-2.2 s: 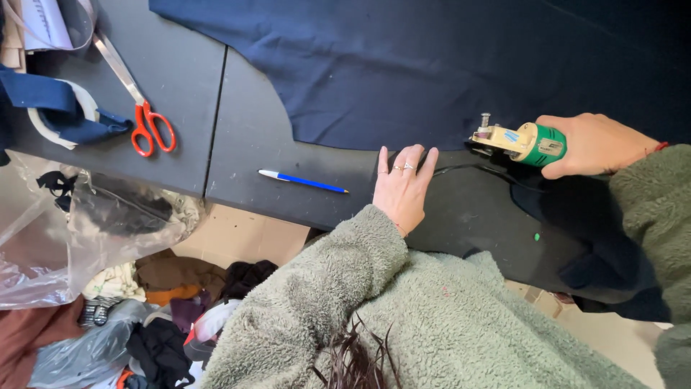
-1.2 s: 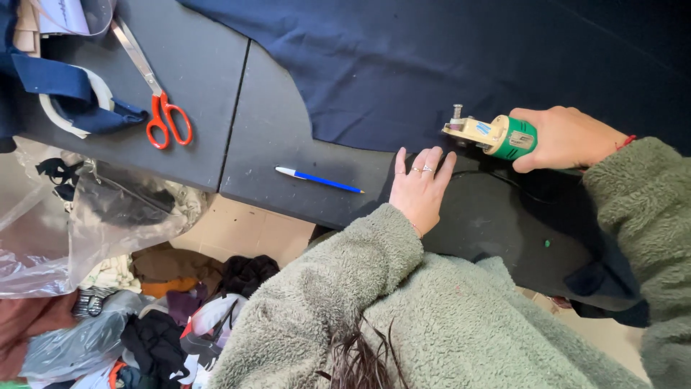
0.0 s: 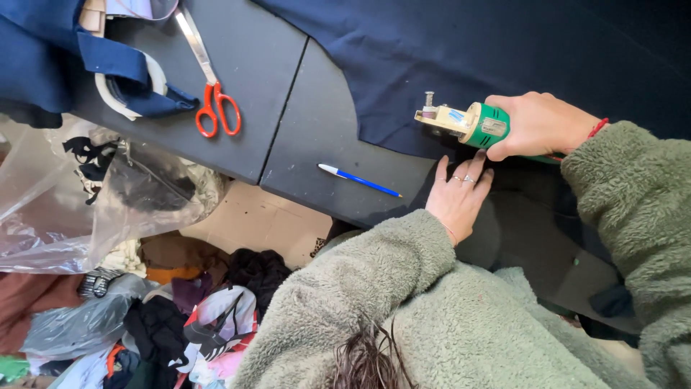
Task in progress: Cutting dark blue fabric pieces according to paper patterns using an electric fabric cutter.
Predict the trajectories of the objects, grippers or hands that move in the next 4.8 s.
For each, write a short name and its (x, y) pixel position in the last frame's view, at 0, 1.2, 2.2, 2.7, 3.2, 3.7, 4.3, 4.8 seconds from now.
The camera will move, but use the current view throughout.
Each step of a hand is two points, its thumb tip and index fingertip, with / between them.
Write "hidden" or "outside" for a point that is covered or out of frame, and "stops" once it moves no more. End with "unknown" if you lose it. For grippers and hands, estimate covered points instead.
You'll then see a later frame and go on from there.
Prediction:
green electric fabric cutter: (472, 124) (404, 105) (518, 184) (555, 279) outside outside (580, 313) (569, 247)
large dark blue fabric: (497, 65) (497, 65) (497, 65) (497, 65) (497, 65) (600, 137) (627, 110) outside
dark blue fabric scrap strip: (475, 178) (466, 157) (42, 161) hidden hidden hidden hidden hidden
left hand: (472, 204)/(487, 169) (484, 231)/(487, 180) (72, 201)/(25, 199) (423, 294)/(467, 290) (514, 356)/(515, 351) (570, 237)/(595, 232) (583, 218)/(597, 216) (610, 199)/(624, 206)
right hand: (499, 157)/(497, 126) (434, 139)/(423, 104) (522, 194)/(503, 176) (552, 292)/(543, 255) outside outside/(621, 379) (585, 308)/(567, 300) (572, 240)/(559, 238)

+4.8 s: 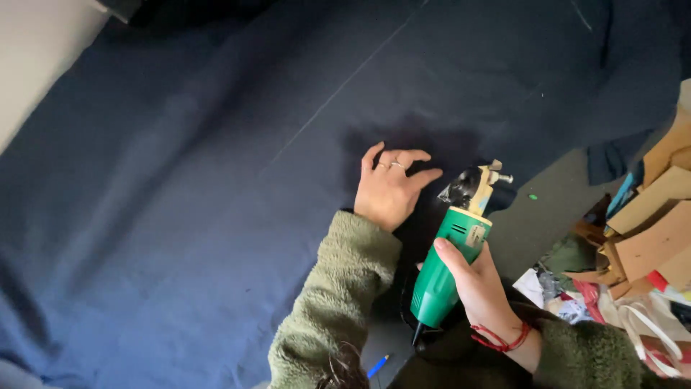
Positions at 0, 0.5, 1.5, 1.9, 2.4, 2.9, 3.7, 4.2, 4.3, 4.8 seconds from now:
green electric fabric cutter: (456, 244) (448, 244) (489, 208) (506, 200) (531, 182) (540, 168) (577, 135) (580, 127) (586, 148) (570, 169)
left hand: (421, 182)/(436, 171) (422, 185)/(435, 173) (423, 189)/(439, 178) (429, 177)/(440, 184) (430, 192)/(438, 183) (424, 200)/(432, 190) (420, 198)/(428, 189) (427, 208)/(436, 195) (426, 213)/(437, 198) (485, 162)/(489, 134)
right hand: (443, 248)/(447, 240) (441, 241)/(436, 240) (486, 200)/(473, 205) (507, 187)/(496, 195) (527, 169)/(511, 176) (541, 156)/(527, 165) (580, 117)/(562, 130) (571, 127)/(559, 128) (575, 152)/(569, 145) (565, 187)/(559, 157)

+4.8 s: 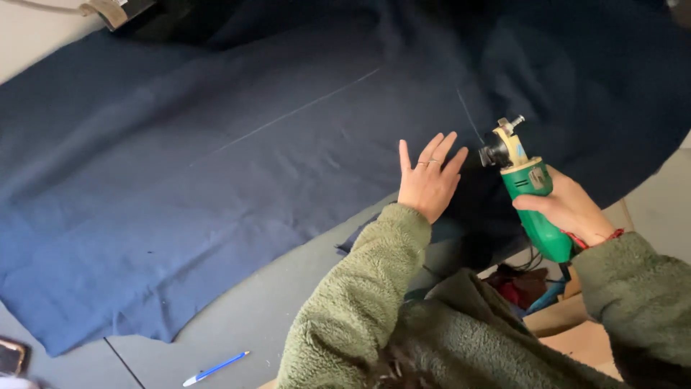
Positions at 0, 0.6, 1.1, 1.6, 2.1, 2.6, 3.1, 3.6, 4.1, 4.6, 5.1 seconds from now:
green electric fabric cutter: (528, 190) (524, 169) (513, 133) (501, 114) (503, 119) (524, 157) (504, 116) (512, 125) (522, 150) (570, 227) (534, 214)
left hand: (455, 173)/(461, 148) (458, 173)/(462, 156) (459, 173)/(464, 159) (457, 176)/(463, 161) (434, 102)/(429, 77) (436, 99)/(429, 63) (438, 104)/(435, 92) (442, 111)/(436, 82) (448, 114)/(446, 75) (457, 135)/(460, 95) (542, 307)/(500, 247)
right hand: (522, 204)/(521, 179) (514, 179)/(514, 161) (504, 145)/(502, 132) (492, 121)/(493, 113) (494, 128)/(490, 115) (516, 173)/(511, 146) (495, 126)/(491, 114) (504, 136)/(502, 125) (515, 163)/(512, 143) (563, 247)/(550, 219) (507, 259)/(527, 214)

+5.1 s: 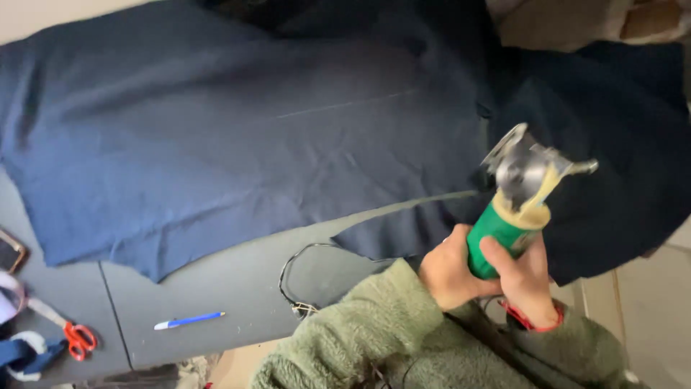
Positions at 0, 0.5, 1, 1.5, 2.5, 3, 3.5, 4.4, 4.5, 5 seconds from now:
green electric fabric cutter: (511, 211) (487, 233) (491, 236) (490, 241) (493, 240) (490, 236) (522, 238) (500, 198) (502, 193) (520, 180)
large dark blue fabric: (281, 130) (281, 130) (281, 130) (281, 130) (281, 130) (281, 130) (281, 130) (277, 168) (277, 169) (318, 174)
left hand: (504, 291)/(477, 237) (473, 298)/(453, 252) (479, 307)/(456, 260) (482, 309)/(456, 263) (490, 310)/(460, 262) (494, 310)/(463, 259) (450, 204)/(456, 186) (433, 221)/(449, 203) (436, 222)/(451, 205) (448, 236)/(460, 214)
right hand: (481, 248)/(505, 211) (620, 267)/(559, 201) (585, 246)/(570, 197) (579, 243)/(566, 195) (570, 240)/(564, 200) (505, 271)/(502, 209) (516, 263)/(511, 230) (489, 211)/(497, 201) (490, 207)/(498, 197) (517, 199)/(519, 182)

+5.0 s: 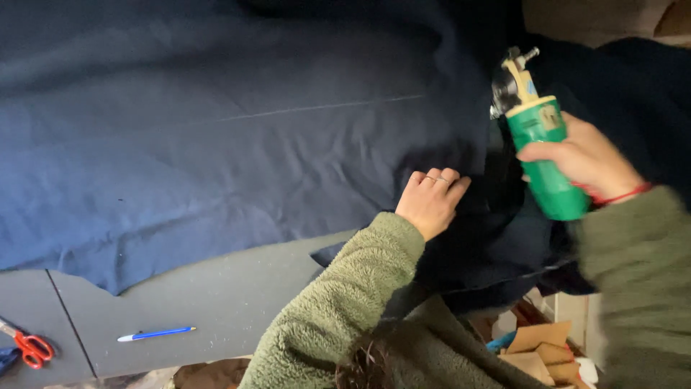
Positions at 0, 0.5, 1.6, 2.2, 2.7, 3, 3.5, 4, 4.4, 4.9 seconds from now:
green electric fabric cutter: (537, 135) (580, 111) (548, 104) (503, 92) (490, 86) (472, 81) (498, 78) (557, 73) (496, 68) (471, 58)
left hand: (453, 200)/(466, 175) (459, 224)/(487, 197) (479, 232)/(513, 208) (490, 236)/(516, 212) (399, 157)/(403, 130) (399, 158)/(402, 134) (403, 153)/(381, 115) (404, 153)/(401, 122) (406, 147)/(404, 118) (410, 143)/(407, 114)
right hand: (532, 157)/(534, 137) (608, 151)/(608, 115) (593, 135)/(570, 106) (549, 117)/(535, 90) (537, 111)/(527, 84) (520, 107)/(509, 79) (548, 109)/(539, 79) (613, 104)/(605, 71) (549, 90)/(534, 62) (526, 79)/(504, 49)

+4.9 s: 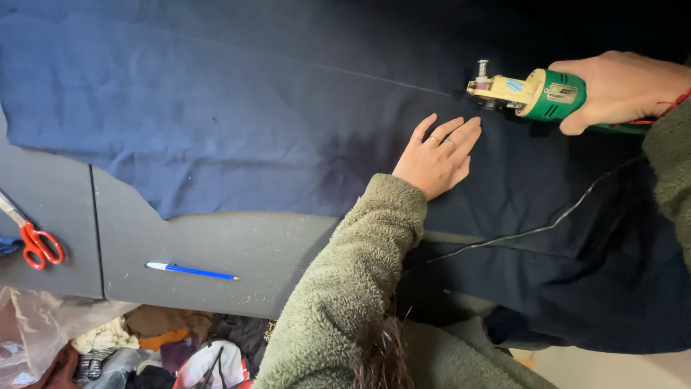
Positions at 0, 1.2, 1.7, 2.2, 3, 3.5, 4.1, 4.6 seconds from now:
green electric fabric cutter: (534, 94) (475, 70) (452, 56) (451, 43) (420, 16) (444, 17) (381, 6) outside
left hand: (466, 153)/(480, 125) (473, 146)/(484, 119) (472, 147)/(484, 121) (377, 116)/(379, 85) (380, 99)/(375, 71) (364, 94)/(342, 61) (361, 91)/(339, 58) (342, 85)/(300, 50)
right hand: (578, 132)/(566, 99) (518, 104)/(507, 71) (491, 88)/(487, 60) (493, 77)/(486, 44) (467, 52)/(461, 20) (489, 51)/(480, 19) (430, 36)/(413, 4) (475, 28)/outside

